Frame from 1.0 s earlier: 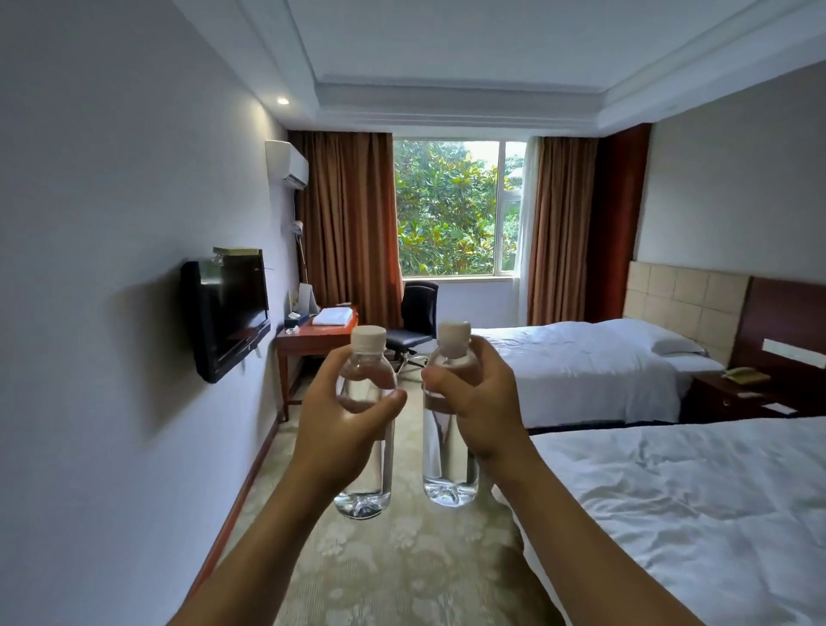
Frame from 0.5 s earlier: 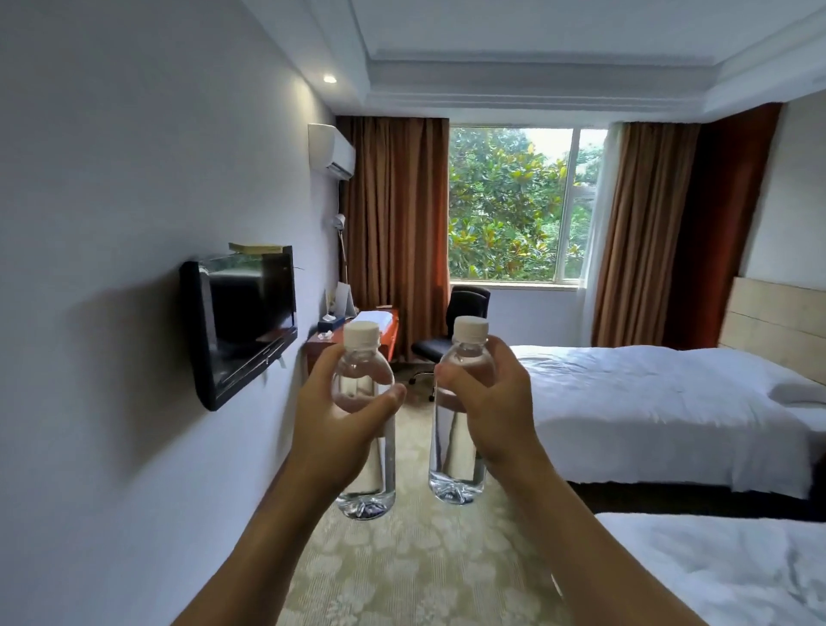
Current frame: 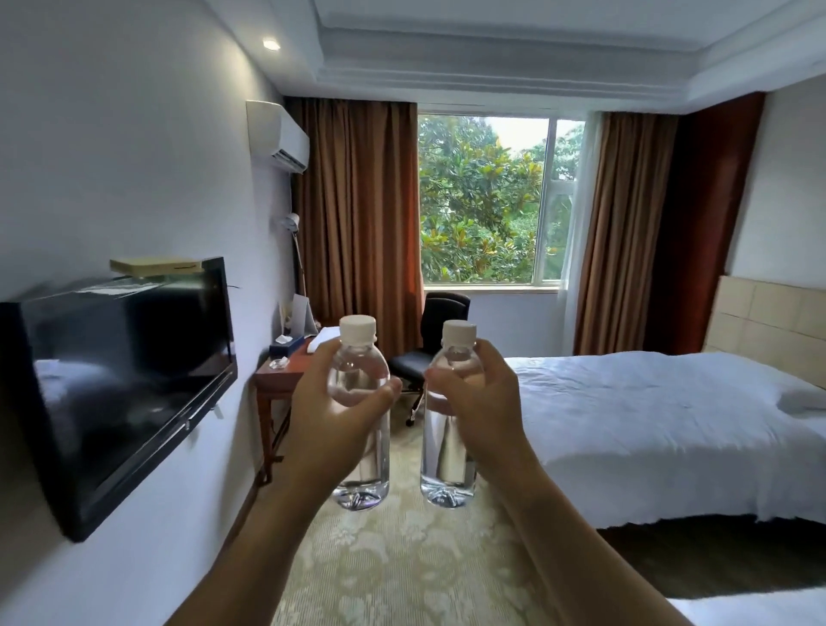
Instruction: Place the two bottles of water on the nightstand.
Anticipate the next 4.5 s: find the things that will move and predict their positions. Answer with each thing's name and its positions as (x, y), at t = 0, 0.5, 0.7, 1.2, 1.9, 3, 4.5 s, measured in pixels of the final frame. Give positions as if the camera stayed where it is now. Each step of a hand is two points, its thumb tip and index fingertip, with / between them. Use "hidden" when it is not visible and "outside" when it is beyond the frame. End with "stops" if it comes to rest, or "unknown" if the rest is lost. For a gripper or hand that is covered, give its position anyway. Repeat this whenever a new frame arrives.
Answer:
clear water bottle with white cap: (360, 416) (415, 316) (417, 299) (449, 279) (584, 286) (731, 297) outside
clear water bottle with white cap: (453, 417) (448, 315) (450, 299) (471, 282) (605, 292) (763, 307) outside
left hand: (398, 380)/(379, 350) (433, 304)/(424, 290) (431, 290)/(424, 280) (468, 271)/(460, 264) (600, 282)/(596, 274) (746, 291)/(748, 286) outside
right hand: (426, 366)/(440, 349) (434, 294)/(442, 286) (438, 283)/(445, 275) (469, 269)/(474, 266) (607, 278)/(617, 274) (767, 290)/(781, 288) outside

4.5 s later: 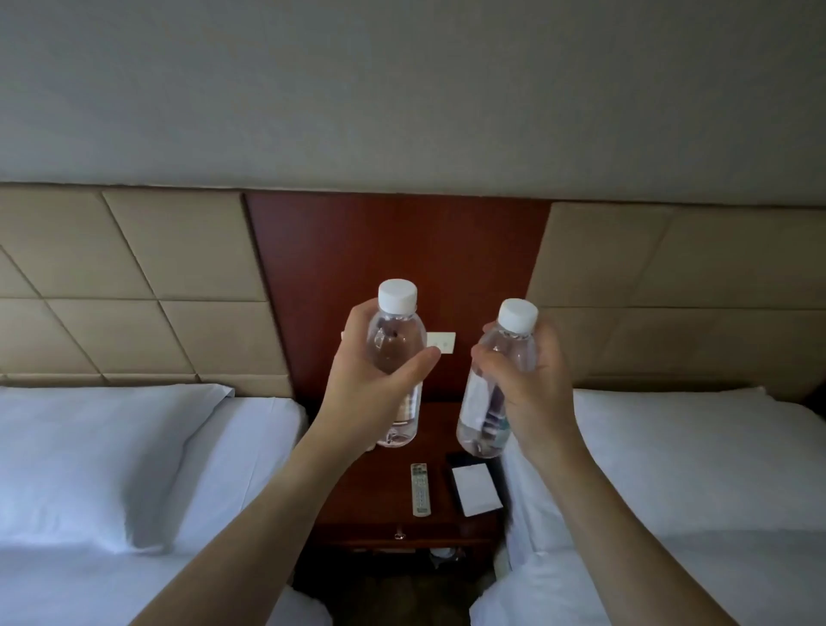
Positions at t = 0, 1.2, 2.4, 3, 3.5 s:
clear water bottle with white cap: (396, 367) (407, 432) (405, 390) stops
clear water bottle with white cap: (497, 381) (429, 433) (427, 392) stops
left hand: (431, 353)/(403, 305) (419, 438)/(408, 414) (413, 410)/(400, 395) stops
right hand: (473, 349)/(493, 321) (420, 432)/(427, 417) (414, 410)/(430, 399) stops

